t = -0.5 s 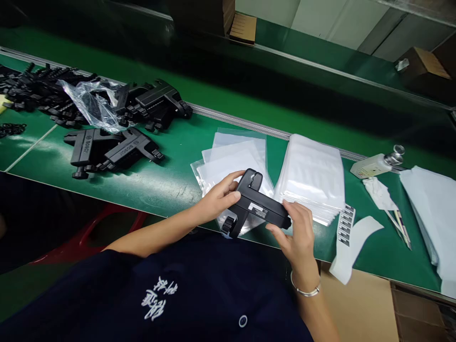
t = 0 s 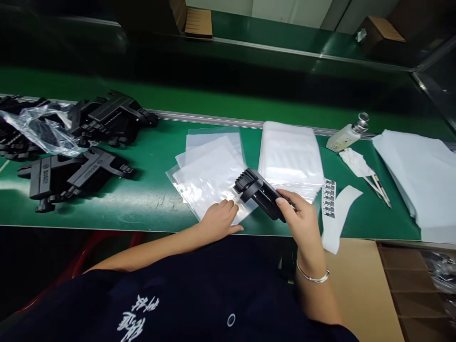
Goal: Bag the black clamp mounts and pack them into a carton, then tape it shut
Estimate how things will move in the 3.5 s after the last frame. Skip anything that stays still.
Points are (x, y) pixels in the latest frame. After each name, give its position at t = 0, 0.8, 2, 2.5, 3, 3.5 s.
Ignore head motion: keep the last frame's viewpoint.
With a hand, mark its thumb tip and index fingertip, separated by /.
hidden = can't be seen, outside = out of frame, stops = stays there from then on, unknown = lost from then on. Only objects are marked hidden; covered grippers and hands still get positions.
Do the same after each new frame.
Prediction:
black clamp mount: (262, 195) (260, 201) hidden hidden (276, 227) (241, 217)
clear plastic bag: (208, 187) (210, 178) (215, 185) (216, 183) (216, 185) (214, 182)
left hand: (240, 227)/(233, 214) (218, 213)/(225, 210) (218, 189)/(218, 196) (226, 198)/(226, 201) (229, 202)/(229, 204) (228, 198)/(230, 202)
right hand: (278, 198)/(274, 191) (280, 207)/(275, 196) unknown

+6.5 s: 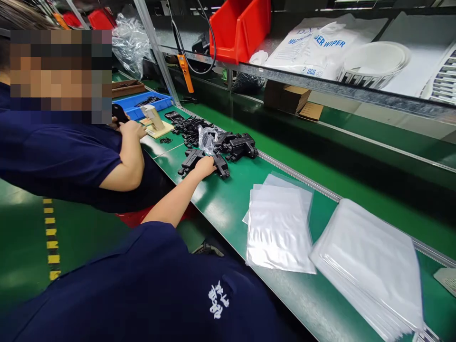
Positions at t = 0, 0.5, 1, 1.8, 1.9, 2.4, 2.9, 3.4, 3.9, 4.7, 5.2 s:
black clamp mount: (216, 163) (274, 218) (289, 249) (312, 274) (311, 272) (296, 275) (288, 252) (285, 239) (282, 236) (294, 235) (312, 280)

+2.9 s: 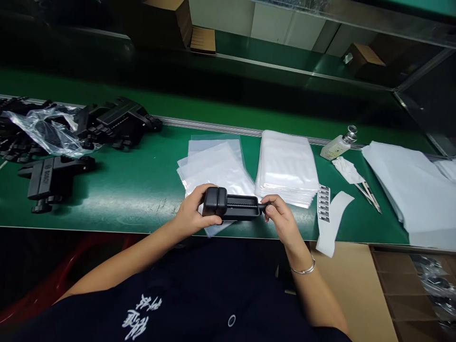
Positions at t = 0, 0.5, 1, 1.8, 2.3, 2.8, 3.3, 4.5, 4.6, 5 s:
black clamp mount: (229, 205) (223, 195) (221, 193) (229, 186) (255, 212) (261, 206) (243, 205) (223, 193) stops
white barcode label strip: (326, 221) (326, 221) (326, 221) (326, 221) (326, 221) (326, 221) (326, 221) (319, 216) (317, 215) (314, 217)
left hand: (224, 218)/(217, 188) (203, 182)/(212, 178) (200, 179)/(211, 177) (206, 167)/(220, 170) (256, 188)/(258, 184) (244, 224)/(248, 187) (227, 188)/(239, 195) (314, 219)/(315, 204) (321, 220)/(322, 208) (318, 218)/(322, 214)
right hand: (267, 205)/(260, 203) (255, 199)/(251, 193) (252, 193)/(250, 193) (256, 208)/(256, 186) unknown

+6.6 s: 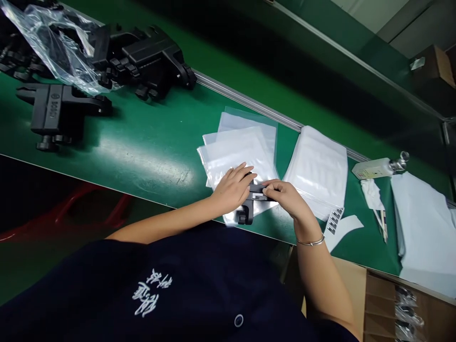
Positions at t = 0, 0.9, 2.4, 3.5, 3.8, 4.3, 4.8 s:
black clamp mount: (251, 194) (250, 193) (306, 217) (305, 226) (262, 216) (275, 198) (286, 196)
clear plastic bag: (237, 176) (237, 176) (233, 173) (234, 172) (234, 171) (248, 175) (259, 171)
small barcode sticker: (259, 197) (258, 195) hidden hidden (267, 213) (279, 197) hidden
left hand: (246, 186)/(256, 177) (251, 202)/(256, 199) (229, 213)/(233, 214) (231, 189)/(230, 192) (239, 196)/(239, 199) (248, 199)/(248, 202) (280, 208)/(286, 201)
right hand: (263, 190)/(270, 197) (261, 190)/(266, 198) (325, 226)/(337, 211) (312, 218)/(323, 192) (279, 222)/(289, 201) (284, 210)/(294, 202) (293, 205)/(298, 201)

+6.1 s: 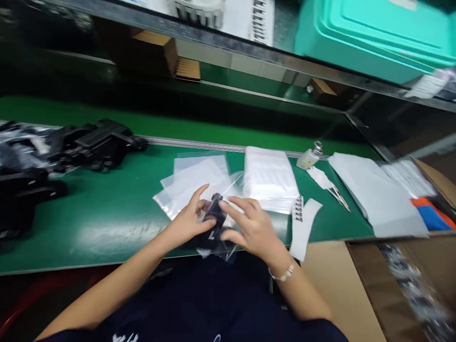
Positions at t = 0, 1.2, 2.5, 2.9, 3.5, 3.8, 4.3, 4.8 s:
black clamp mount: (215, 220) outside hidden hidden hidden hidden hidden hidden
black clamp mount: (16, 190) (16, 190) (16, 190) outside (113, 201) (173, 216) (218, 219) (242, 222)
clear plastic bag: (221, 217) outside hidden hidden hidden hidden hidden hidden
right hand: (231, 228)/(230, 206) outside unknown

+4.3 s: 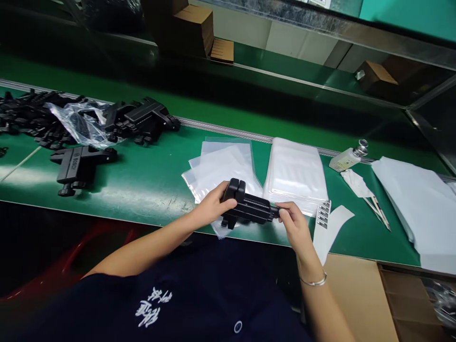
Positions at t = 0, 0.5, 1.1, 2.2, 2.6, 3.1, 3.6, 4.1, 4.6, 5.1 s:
black clamp mount: (246, 206) (266, 212) (267, 225) (240, 192) (217, 177) (249, 194) (253, 212) (271, 208) (255, 203) (231, 199)
left hand: (239, 200)/(237, 189) (247, 219)/(262, 205) (250, 242)/(255, 210) (230, 186)/(233, 177) (206, 162)/(219, 169) (236, 186)/(243, 171) (259, 185)/(265, 185) (250, 223)/(254, 182) (235, 185)/(247, 202) (230, 178)/(235, 186)
right hand: (278, 210)/(273, 208) (292, 219)/(299, 213) (288, 214)/(279, 213) (272, 197)/(268, 195) (243, 216)/(242, 199) (272, 198)/(269, 189) unknown

